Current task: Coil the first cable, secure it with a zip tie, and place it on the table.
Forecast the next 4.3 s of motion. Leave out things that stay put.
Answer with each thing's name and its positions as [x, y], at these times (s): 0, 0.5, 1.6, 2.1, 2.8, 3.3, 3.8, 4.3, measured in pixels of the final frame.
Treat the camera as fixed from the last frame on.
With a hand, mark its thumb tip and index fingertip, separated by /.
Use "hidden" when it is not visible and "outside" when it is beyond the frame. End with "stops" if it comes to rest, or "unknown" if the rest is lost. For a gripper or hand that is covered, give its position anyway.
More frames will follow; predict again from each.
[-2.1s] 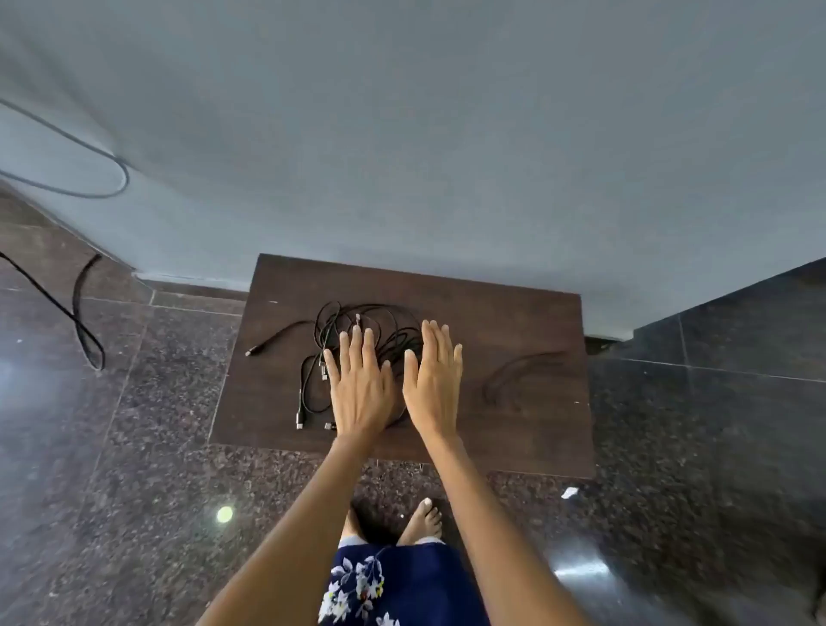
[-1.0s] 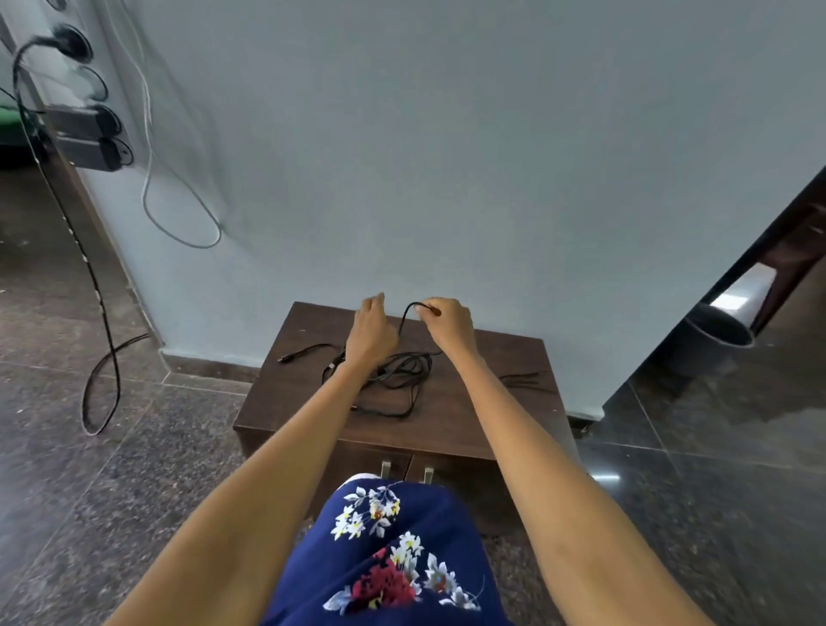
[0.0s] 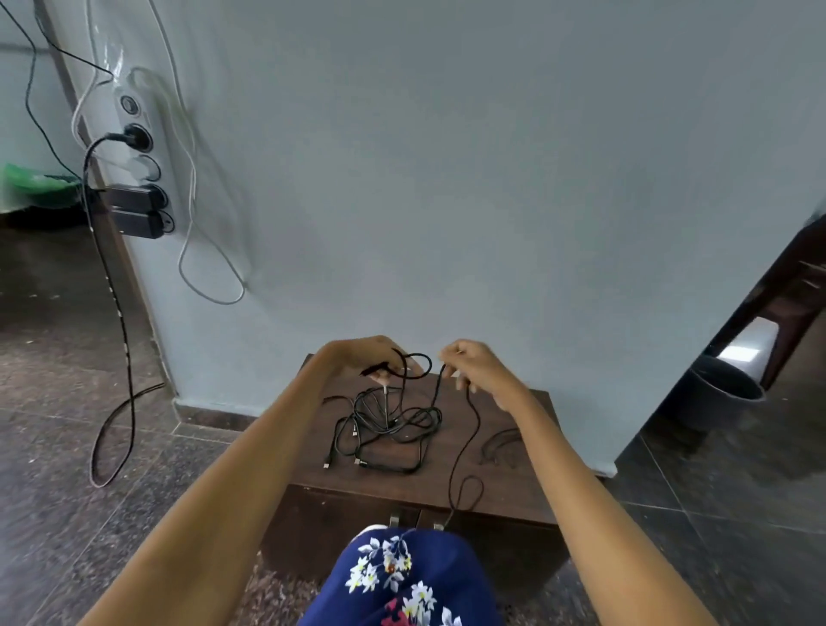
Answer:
black USB cable: [441, 377] [409, 371] [431, 354] [412, 345] [414, 344] [390, 351] [426, 344] [396, 360]
left hand: [396, 368]/[415, 372] [408, 366]/[413, 373] [427, 329]/[446, 341] [413, 315]/[413, 335] [416, 313]/[449, 332] [401, 312]/[417, 329] [424, 319]/[439, 341] [411, 331]/[419, 350]
right hand: [438, 355]/[436, 364] [401, 368]/[405, 395] [442, 335]/[428, 342] [438, 339]/[422, 339] [437, 323]/[432, 330] [402, 386]/[407, 405] [434, 297]/[445, 332] [419, 358]/[424, 390]

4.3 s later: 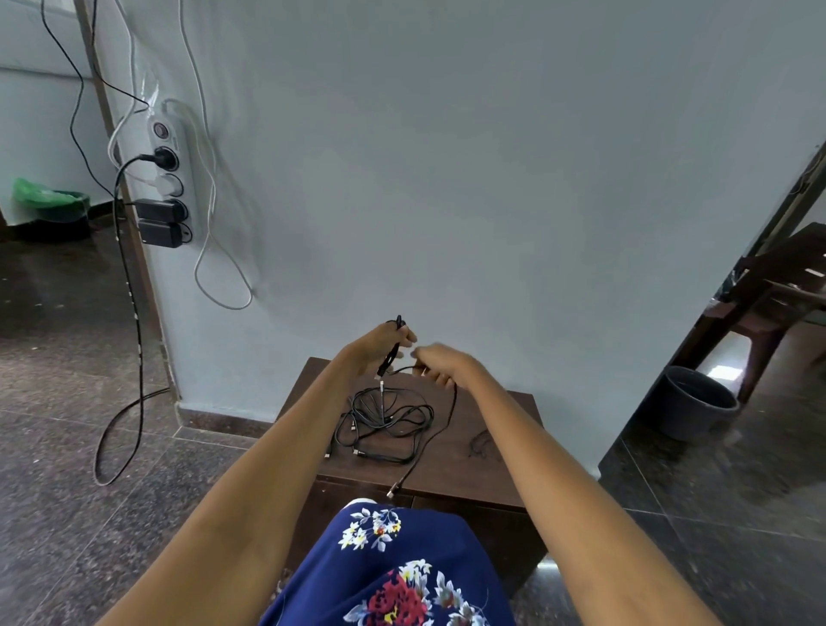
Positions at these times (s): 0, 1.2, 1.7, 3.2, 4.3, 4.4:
black USB cable: [394, 354] [412, 347] [443, 375] [439, 402] [388, 338] [400, 342]
black zip tie: hidden hidden hidden [482, 439] [408, 358] [409, 356]
left hand: [407, 328]/[414, 345] [421, 305]/[432, 349] [459, 338]/[458, 363] [441, 380]/[448, 391] [382, 334]/[391, 337] [392, 334]/[404, 340]
right hand: [414, 351]/[417, 378] [429, 307]/[438, 334] [466, 324]/[455, 352] [481, 430]/[479, 441] [419, 365]/[412, 373] [420, 361]/[412, 367]

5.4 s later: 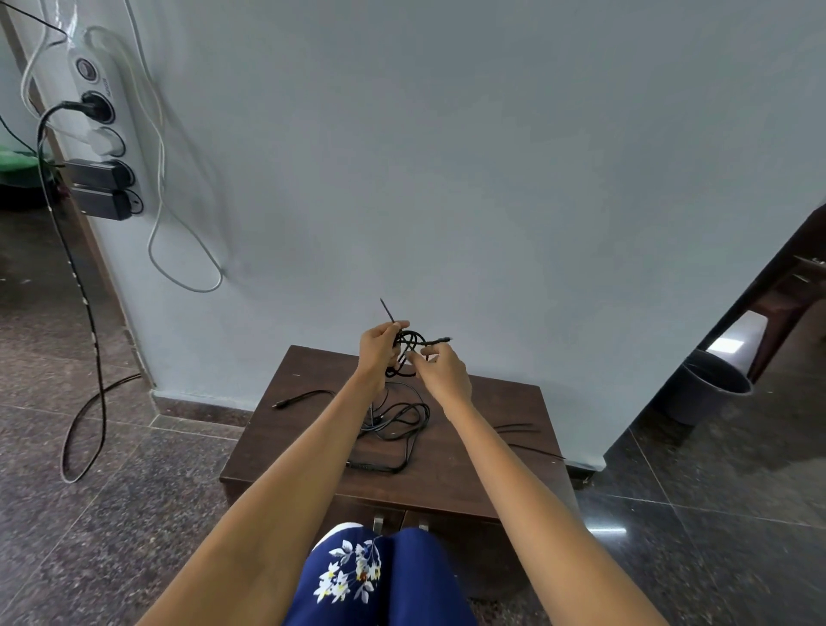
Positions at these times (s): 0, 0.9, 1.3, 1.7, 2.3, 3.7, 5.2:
black USB cable: [407, 352] [392, 361] [408, 365] [416, 367] [412, 363] stops
black zip tie: [390, 316] [409, 348] [425, 357] [428, 337] [423, 336] stops
left hand: [397, 330]/[409, 330] [384, 328]/[391, 327] [405, 336]/[409, 328] [423, 329]/[420, 346] [413, 332]/[418, 341] [414, 340]/[412, 351] [411, 336]/[408, 346]
right hand: [413, 351]/[418, 358] [424, 331]/[417, 338] [422, 336]/[423, 345] [429, 336]/[430, 351] [431, 341]/[434, 334] [423, 341]/[436, 328] [424, 340]/[430, 336]

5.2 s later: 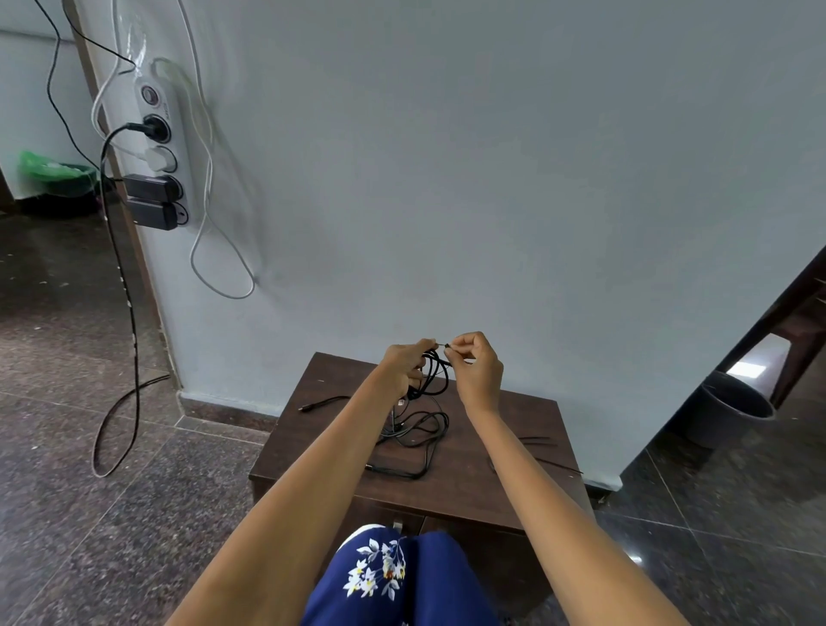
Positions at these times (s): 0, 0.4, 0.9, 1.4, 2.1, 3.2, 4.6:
black USB cable: [432, 373] [433, 373] [432, 375] [433, 374] [434, 380] [451, 377] [502, 409]
black zip tie: [443, 345] [442, 346] [446, 347] [446, 346] [447, 353] [487, 322] [500, 364]
left hand: [436, 345]/[433, 354] [437, 344]/[433, 354] [434, 344]/[432, 353] [436, 343]/[432, 353] [439, 347]/[436, 361] [453, 350]/[463, 361] [477, 385]/[487, 403]
right hand: [449, 348]/[455, 345] [447, 349]/[455, 347] [448, 349]/[455, 344] [448, 348]/[456, 344] [452, 343]/[451, 348] [468, 332]/[469, 339] [504, 405]/[510, 413]

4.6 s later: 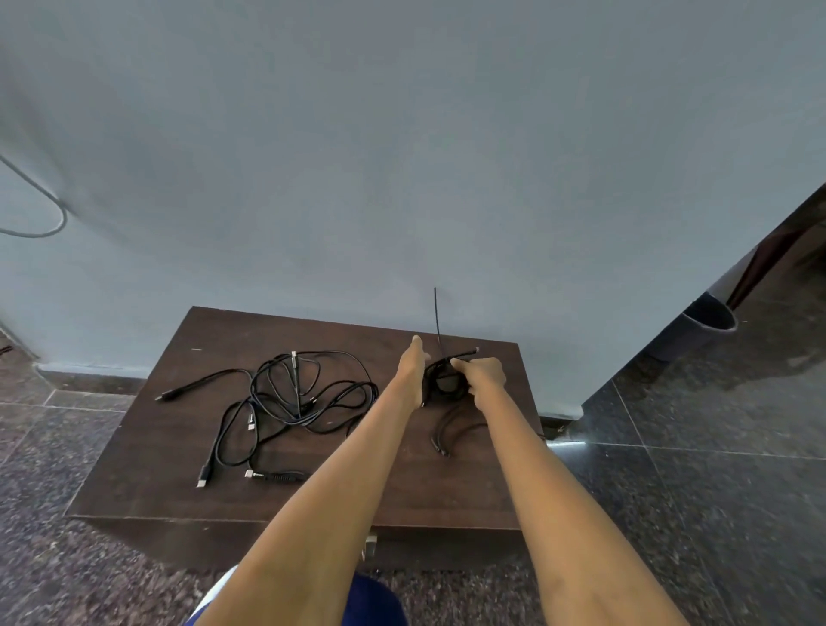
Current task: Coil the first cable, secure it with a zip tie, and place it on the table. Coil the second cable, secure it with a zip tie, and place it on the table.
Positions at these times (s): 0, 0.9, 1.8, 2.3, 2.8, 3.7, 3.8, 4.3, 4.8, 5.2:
black USB cable: [445, 378] [310, 593] stops
black zip tie: [438, 323] [367, 372] stops
black USB cable: [265, 387] [265, 381] [331, 303] [354, 280] [343, 185] [341, 240] [340, 259] [277, 293] [314, 246] [279, 230]
black cable with angled plug: [323, 423] [320, 439] [353, 426] [325, 458] stops
left hand: [415, 341]/[431, 359] [300, 408]/[302, 398] [292, 307]/[301, 310] [299, 252]/[318, 263] [267, 256]/[290, 267] [332, 269]/[324, 314] [325, 254]/[310, 301] [269, 209]/[275, 249] [276, 214]/[280, 278] [217, 167]/[210, 193]
right hand: [452, 361]/[461, 368] [334, 408]/[329, 396] [371, 293]/[368, 290] [341, 296]/[360, 278] [351, 254]/[342, 273] [343, 245]/[352, 276] [341, 231]/[353, 258] [261, 319]/[248, 336] [287, 210]/[302, 270] [284, 289]/[278, 310]

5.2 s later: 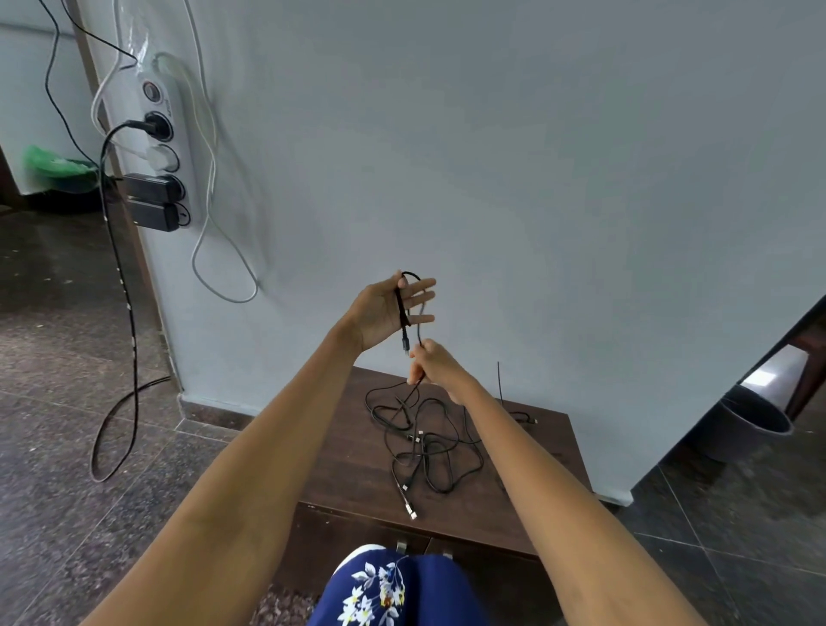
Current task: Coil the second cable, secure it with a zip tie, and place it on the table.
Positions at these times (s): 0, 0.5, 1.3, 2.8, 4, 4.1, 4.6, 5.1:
black USB cable: [410, 310] [414, 319] [426, 346] [444, 356] [424, 341] [424, 340] [433, 367] [415, 358]
left hand: [403, 275]/[406, 290] [416, 300]/[420, 318] [433, 312]/[443, 317] [438, 337]/[424, 349] [421, 332]/[410, 347] [421, 333]/[410, 347] [430, 342]/[446, 361] [411, 325]/[422, 324]
right hand: [417, 346]/[409, 360] [420, 311]/[431, 334] [439, 352]/[433, 368] [455, 347]/[459, 365] [445, 323]/[445, 333] [449, 322]/[448, 331] [440, 330]/[453, 350] [426, 376]/[428, 375]

